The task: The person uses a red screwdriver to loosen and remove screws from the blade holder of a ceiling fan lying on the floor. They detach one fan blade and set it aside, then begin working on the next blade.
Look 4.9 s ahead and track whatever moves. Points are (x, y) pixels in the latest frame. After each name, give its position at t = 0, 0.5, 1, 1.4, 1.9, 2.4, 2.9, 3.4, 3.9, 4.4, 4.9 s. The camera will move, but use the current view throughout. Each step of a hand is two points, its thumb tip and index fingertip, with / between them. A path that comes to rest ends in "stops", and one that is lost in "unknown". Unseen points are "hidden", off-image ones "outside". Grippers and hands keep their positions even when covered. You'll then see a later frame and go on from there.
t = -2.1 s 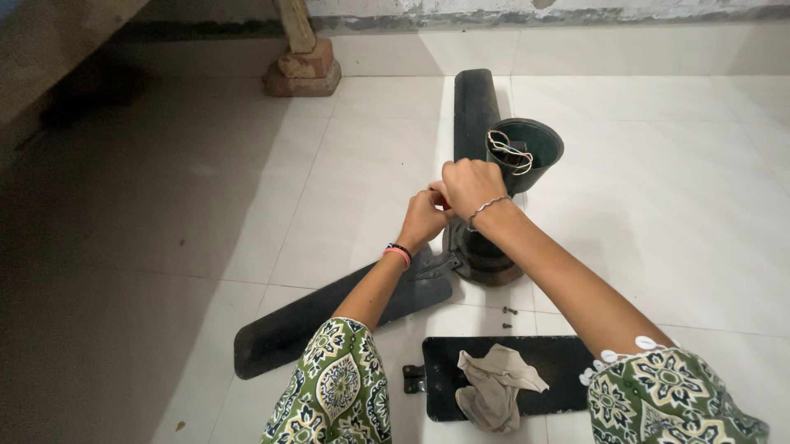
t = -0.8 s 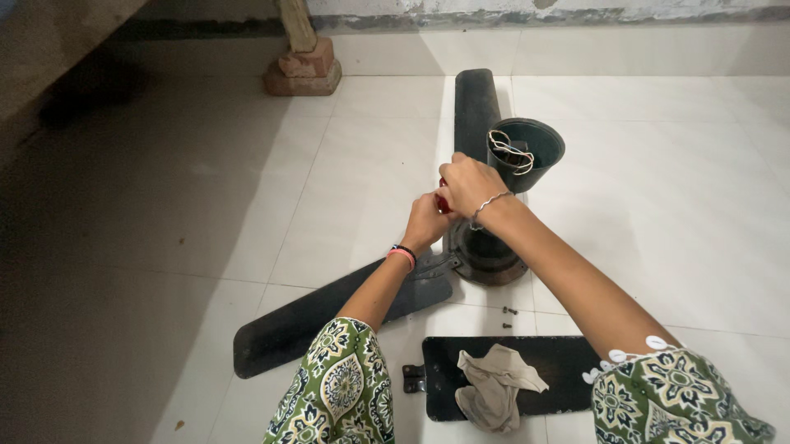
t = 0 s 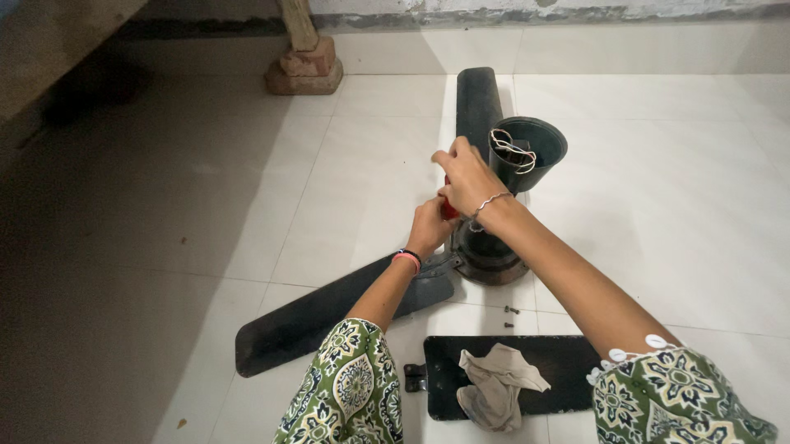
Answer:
red-handled screwdriver: (449, 208) (446, 209) (448, 209) (447, 212) (447, 209) (446, 209) (444, 210) (437, 213) (400, 204) (414, 204) (416, 206)
left hand: (458, 218)/(453, 207) (451, 220)/(447, 212) (454, 219)/(452, 210) (454, 220)/(450, 212) (456, 224)/(451, 216) (451, 223)/(449, 217) (456, 226)/(443, 226) (447, 226)/(443, 224) (413, 212)/(412, 211) (428, 215)/(425, 215) (431, 226)/(427, 228)
right hand: (443, 189)/(438, 162) (442, 197)/(455, 170) (456, 189)/(443, 173) (440, 187)/(453, 178) (442, 184)/(451, 173) (438, 193)/(452, 175) (431, 189)/(440, 179) (434, 177)/(437, 171) (458, 258)/(450, 246) (454, 258)/(454, 255) (512, 310)/(513, 308)

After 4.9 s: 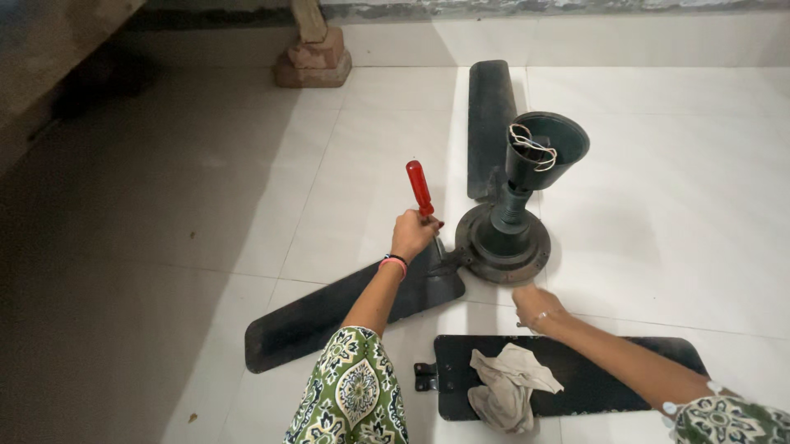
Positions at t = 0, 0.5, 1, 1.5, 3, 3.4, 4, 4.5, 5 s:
red-handled screwdriver: (425, 205) (454, 231) (425, 237) (414, 249) (587, 224) (552, 267) (571, 303) (515, 366) (530, 370)
black fan blade: (346, 310) (346, 310) (346, 310) (351, 307) (736, 188) (698, 280) (679, 276) (696, 267) (696, 267)
black fan blade: (571, 376) (571, 376) (571, 376) (571, 376) (571, 376) (571, 376) (571, 376) (558, 364) (535, 350)
crumpled beige cloth: (509, 386) (509, 386) (509, 386) (509, 386) (509, 386) (509, 386) (509, 386) (489, 385) (505, 379)
left hand: (440, 225)/(435, 227) (432, 244)/(444, 249) (419, 249)/(412, 248) (406, 263)/(405, 257) (629, 158)/(644, 153) (563, 298)/(559, 288) (557, 317)/(555, 308) (493, 393)/(497, 348) (510, 392)/(500, 372)
right hand: (523, 311)/(523, 309) (535, 319)/(532, 313) (450, 295)/(451, 299) (432, 276)/(440, 282) (668, 252)/(660, 245) (667, 280)/(667, 293) (667, 284)/(680, 295) (539, 364)/(540, 329) (524, 336)/(526, 318)

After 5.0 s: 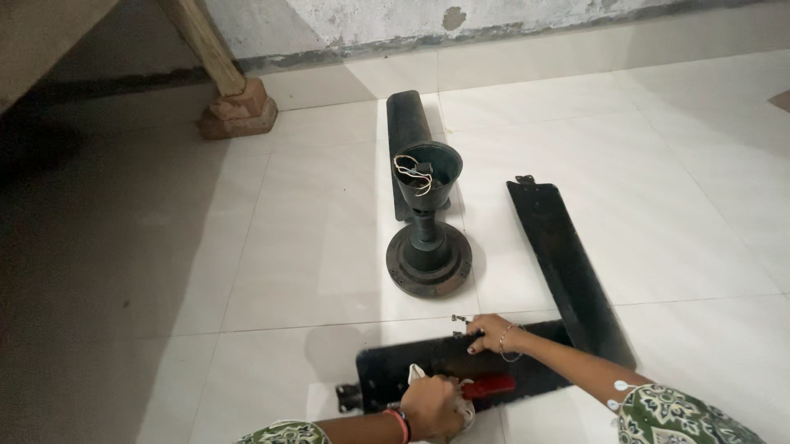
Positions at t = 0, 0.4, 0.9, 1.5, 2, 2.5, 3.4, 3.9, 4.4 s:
red-handled screwdriver: (473, 390) (476, 385) (464, 401) (458, 367) (458, 372) (460, 371) (448, 344) (391, 335) (402, 354)
black fan blade: (481, 366) (479, 357) (467, 318) (566, 152) (589, 289) (594, 281) (571, 287) stops
black fan blade: (410, 133) (410, 133) (410, 133) (410, 133) (410, 133) (410, 133) (410, 133) (410, 133) (384, 157)
crumpled beige cloth: (449, 405) (452, 398) (444, 386) (443, 385) (444, 392) (447, 383) (434, 386) (436, 393) (436, 393)
left hand: (456, 416)/(446, 397) (466, 412)/(452, 387) (439, 409)/(446, 382) (443, 403)/(437, 361) (438, 395)/(432, 366) (444, 402)/(437, 363) (420, 371)/(428, 351) (373, 357)/(371, 354) (390, 376)/(378, 375)
right hand: (470, 354)/(471, 336) (469, 336)/(468, 320) (487, 299)/(485, 294) (591, 175)/(583, 160) (594, 265)/(600, 269) (610, 266)/(630, 252) (486, 262)/(489, 251) (406, 278)/(439, 242) (430, 297)/(463, 248)

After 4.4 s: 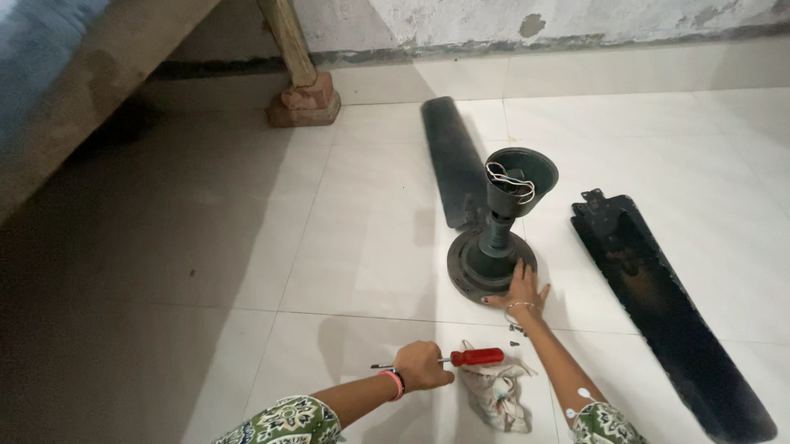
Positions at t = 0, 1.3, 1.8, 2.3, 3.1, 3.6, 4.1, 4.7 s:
red-handled screwdriver: (458, 358) (447, 341) (452, 332) (465, 284) (483, 264) (486, 266) stops
black fan blade: (456, 160) (403, 399) (392, 427) stops
ceiling fan motor with downrod and canopy: (496, 239) (497, 242) (495, 242) (488, 254) stops
left hand: (446, 378)/(433, 375) (436, 346)/(424, 346) (442, 336)/(434, 340) (448, 302)/(450, 308) (460, 359)/(439, 302) (472, 342)/(448, 300) (468, 352)/(454, 303) (470, 359)/(450, 304)
right hand: (484, 304)/(523, 258) (499, 309)/(520, 271) (504, 311)/(521, 269) (495, 272)/(485, 252) (480, 249)/(480, 232) (477, 251)/(492, 241) (482, 245)/(502, 239) (482, 245)/(503, 241)

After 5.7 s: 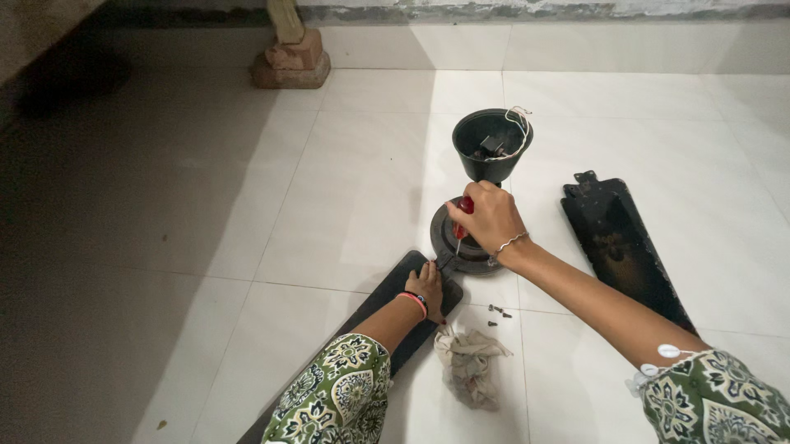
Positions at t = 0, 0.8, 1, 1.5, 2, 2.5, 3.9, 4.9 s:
red-handled screwdriver: (460, 231) (476, 231) (478, 227) (477, 232) (474, 234) (472, 235) (462, 222) (459, 220)
left hand: (444, 326)/(436, 269) (439, 326)/(437, 268) (435, 327)/(438, 269) (433, 325)/(437, 269) (431, 324)/(436, 270) (434, 320)/(437, 272) (426, 301)/(437, 269) (458, 230)/(462, 214)
right hand: (449, 207)/(471, 206) (471, 211)/(493, 207) (473, 209)/(494, 204) (468, 210)/(494, 208) (467, 218)/(483, 209) (463, 225)/(478, 212) (457, 235)/(452, 187) (472, 215)/(454, 202)

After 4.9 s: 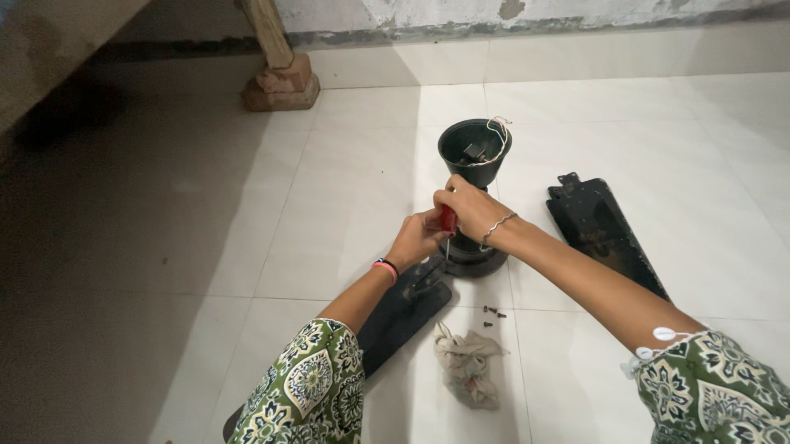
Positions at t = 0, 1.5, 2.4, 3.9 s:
right hand: (458, 218)/(442, 207) (444, 212)/(457, 201) (446, 217)/(454, 203) (444, 215)/(434, 193)

